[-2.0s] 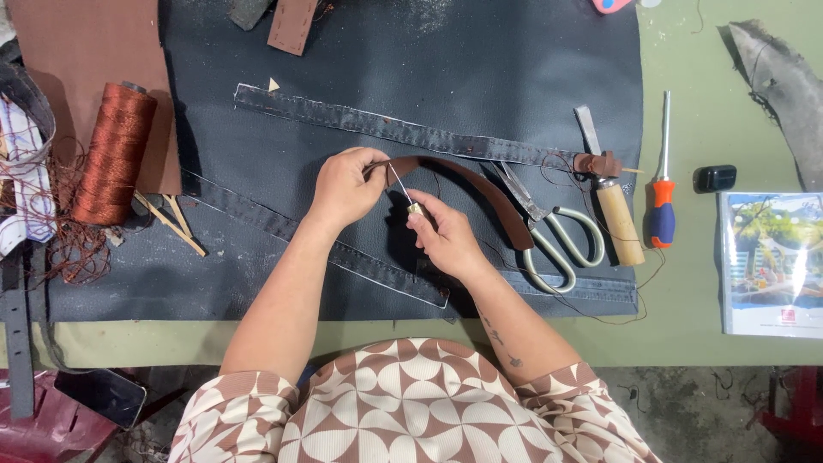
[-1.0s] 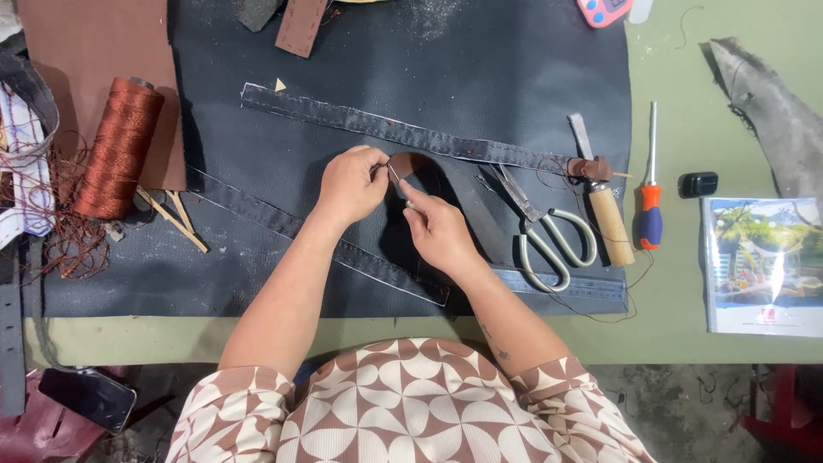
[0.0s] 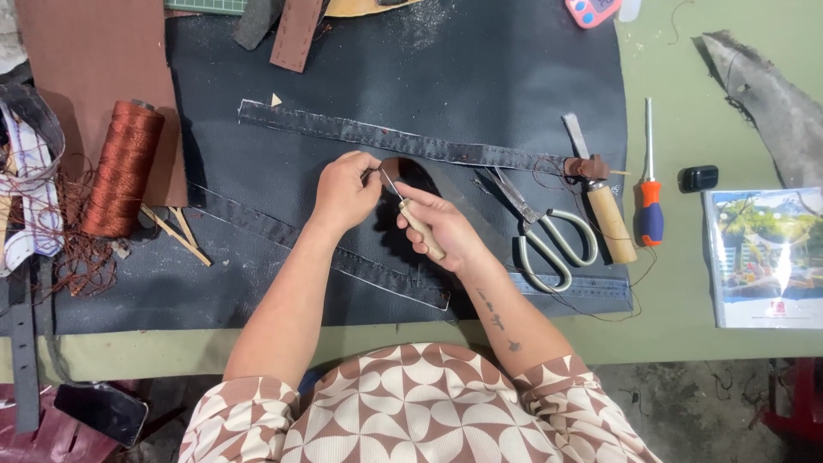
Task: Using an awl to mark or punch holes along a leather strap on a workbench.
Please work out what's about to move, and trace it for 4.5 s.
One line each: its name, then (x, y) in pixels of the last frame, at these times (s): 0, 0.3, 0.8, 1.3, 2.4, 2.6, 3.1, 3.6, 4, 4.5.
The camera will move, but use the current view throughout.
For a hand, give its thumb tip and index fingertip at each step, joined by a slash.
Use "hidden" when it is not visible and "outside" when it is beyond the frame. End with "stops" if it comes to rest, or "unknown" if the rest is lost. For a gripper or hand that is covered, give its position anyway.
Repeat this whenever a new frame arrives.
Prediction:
wooden-handled awl: (406, 208) (404, 209) (402, 208) (406, 205) (399, 205) (398, 205) (401, 210) (391, 210) (391, 210) (390, 203)
left hand: (373, 174)/(380, 170) (374, 175)/(380, 173) (370, 174)/(379, 171) (373, 169)/(382, 159) (378, 164)/(376, 163) (377, 162)/(377, 166) (383, 160)/(380, 155) (378, 168)/(371, 174) stops
right hand: (411, 207)/(397, 187) (404, 213)/(396, 188) (403, 217)/(394, 189) (404, 216)/(398, 187) (394, 211)/(388, 186) (395, 212)/(389, 185) (400, 213)/(391, 191) (394, 216)/(386, 189) (388, 213)/(380, 181) (389, 207)/(383, 185)

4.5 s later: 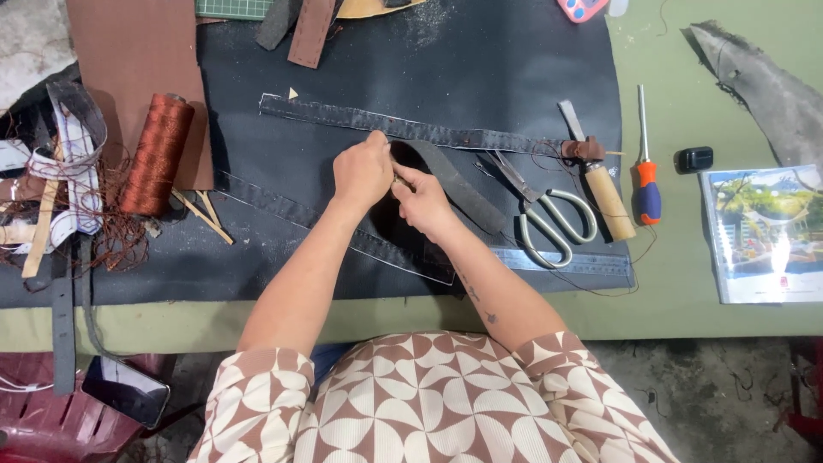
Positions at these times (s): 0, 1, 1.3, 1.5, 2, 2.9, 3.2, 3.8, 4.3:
brown leather strap: (436, 161) (430, 158) (424, 157) (417, 170) (420, 160) (423, 168) stops
left hand: (387, 148)/(380, 154) (373, 152)/(357, 120) (370, 149)/(376, 137) (357, 149)/(365, 144) (362, 158)/(363, 145) (374, 152)/(379, 142) (375, 158)/(374, 150) (375, 149)/(374, 149) (382, 150)/(385, 149)
right hand: (397, 185)/(392, 167) (401, 182)/(393, 160) (400, 186)/(393, 162) (388, 201)/(388, 171) (396, 192)/(390, 170) (389, 198)/(387, 173) (390, 194)/(388, 169) (393, 186)/(385, 172) (393, 187)/(384, 172)

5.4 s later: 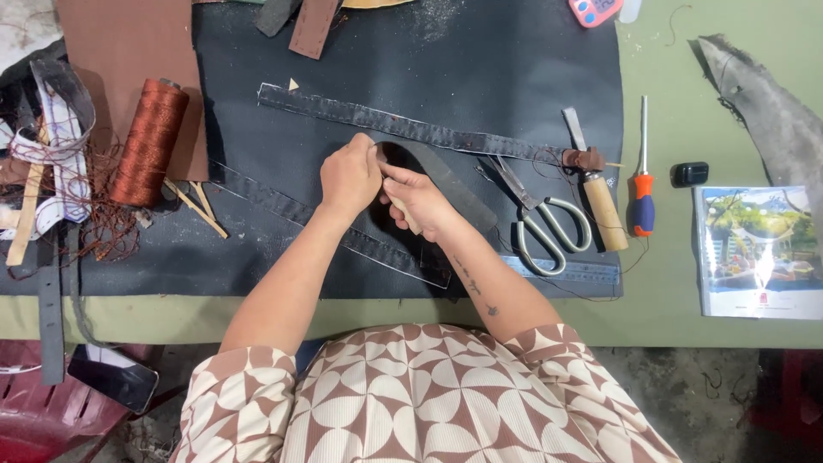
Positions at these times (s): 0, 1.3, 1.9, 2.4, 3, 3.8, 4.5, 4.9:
wooden-handled awl: (391, 193) (403, 193) (404, 190) (401, 191) (411, 205) (421, 212) (421, 212) (427, 223)
brown leather strap: (424, 158) (419, 148) (424, 145) (429, 147) (436, 151) (436, 160) (437, 160) (444, 166)
thin brown thread strand: hidden (471, 215) (471, 215) (471, 215) (471, 215) (438, 187) (438, 187) (446, 197)
left hand: (374, 149)/(371, 152) (373, 163)/(373, 164) (572, 409)/(611, 397) (470, 228)/(478, 219) (389, 175)/(400, 181) (392, 180)/(401, 180) (392, 199)/(399, 193) (402, 206)/(416, 182)
right hand: (385, 183)/(378, 164) (400, 198)/(395, 175) (399, 197)/(396, 174) (397, 197)/(393, 175) (411, 203)/(401, 196) (421, 208)/(408, 208) (422, 211)/(409, 208) (426, 223)/(416, 219)

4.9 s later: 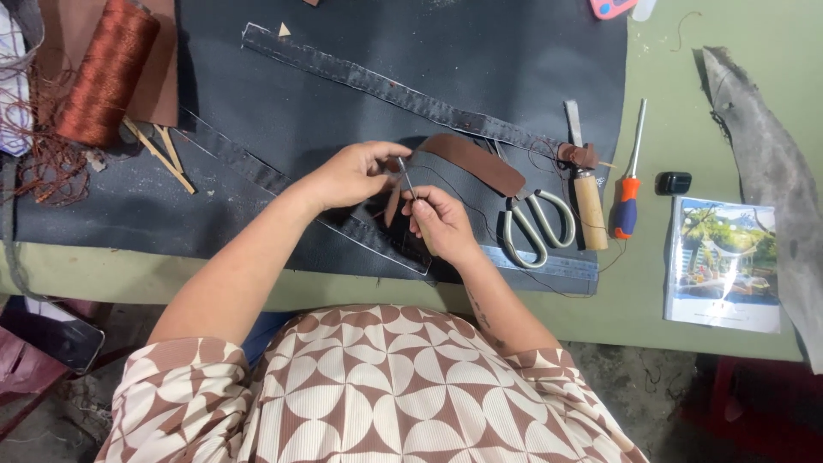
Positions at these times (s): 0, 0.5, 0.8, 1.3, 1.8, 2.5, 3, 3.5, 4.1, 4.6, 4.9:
wooden-handled awl: (417, 202) (414, 204) (408, 202) (415, 192) (405, 194) (403, 190) (400, 179) (403, 183) stops
thin brown thread strand: (440, 177) (390, 155) (392, 121) (421, 153) (422, 157) stops
left hand: (393, 181)/(410, 157) (376, 138)/(381, 136) (386, 39)/(384, 47) (413, 192)/(394, 153) (373, 154)/(384, 150) (387, 153)/(386, 136) (385, 139)/(384, 126) (389, 151)/(386, 148) (386, 153)/(389, 156) stops
right hand: (416, 202)/(405, 197) (416, 205)/(405, 200) (407, 204)/(397, 199) (420, 191)/(407, 184) (405, 194)/(397, 185) (397, 192)/(393, 179) (402, 181)/(391, 171) (405, 184)/(394, 176) (403, 185)/(395, 160) stops

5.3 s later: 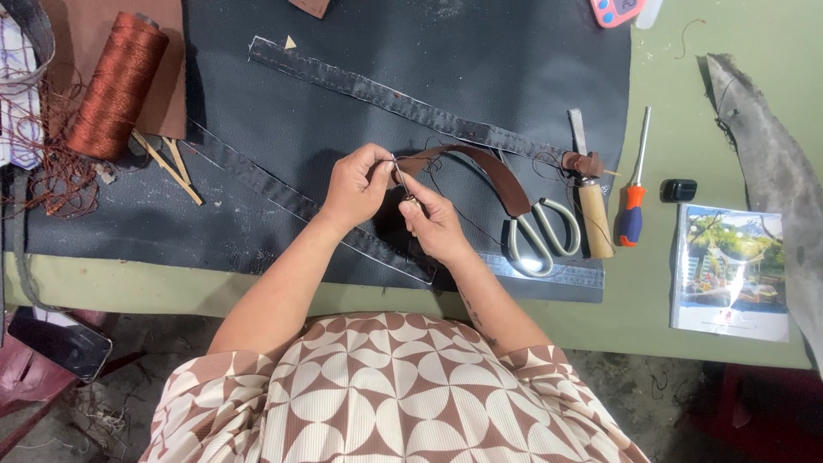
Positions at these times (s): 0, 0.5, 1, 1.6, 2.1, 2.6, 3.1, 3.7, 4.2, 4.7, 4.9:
thin brown thread strand: (435, 166) (436, 163) (436, 164) (435, 159) (437, 155) (438, 152) (440, 148) (425, 144) (414, 134) stops
left hand: (389, 163)/(394, 163) (393, 168)/(397, 152) (400, 165)/(403, 159) (431, 135)/(433, 134) (412, 130)/(438, 125) unknown

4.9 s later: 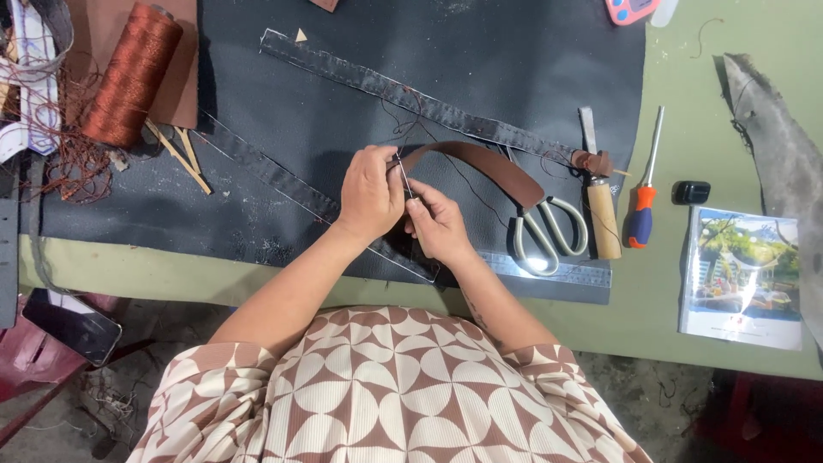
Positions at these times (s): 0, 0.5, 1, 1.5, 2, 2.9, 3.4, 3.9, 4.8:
wooden-handled awl: (413, 198) (410, 206) (410, 210) (411, 213) (412, 217) (419, 220) (416, 219) (432, 221) (435, 184)
brown leather strap: (450, 148) (452, 150) (447, 147) (449, 148) (446, 155) (450, 160) (450, 154) (445, 152) (468, 152)
thin brown thread strand: (414, 123) (414, 123) (403, 121) (406, 124) (409, 127) (410, 132) (407, 130) (396, 178) (434, 177)
left hand: (393, 168)/(394, 151) (387, 171)/(387, 148) (392, 174)/(401, 166) (395, 170)/(399, 180) (388, 174)/(392, 183) (389, 175)/(396, 180) (385, 170)/(392, 175) stops
right hand: (413, 200)/(403, 182) (408, 207)/(399, 188) (410, 210)/(400, 192) (410, 216)/(402, 195) (410, 222)/(407, 201) (414, 225)/(411, 209) (416, 222)/(406, 211) (425, 225)/(419, 213) (411, 181)/(415, 182)

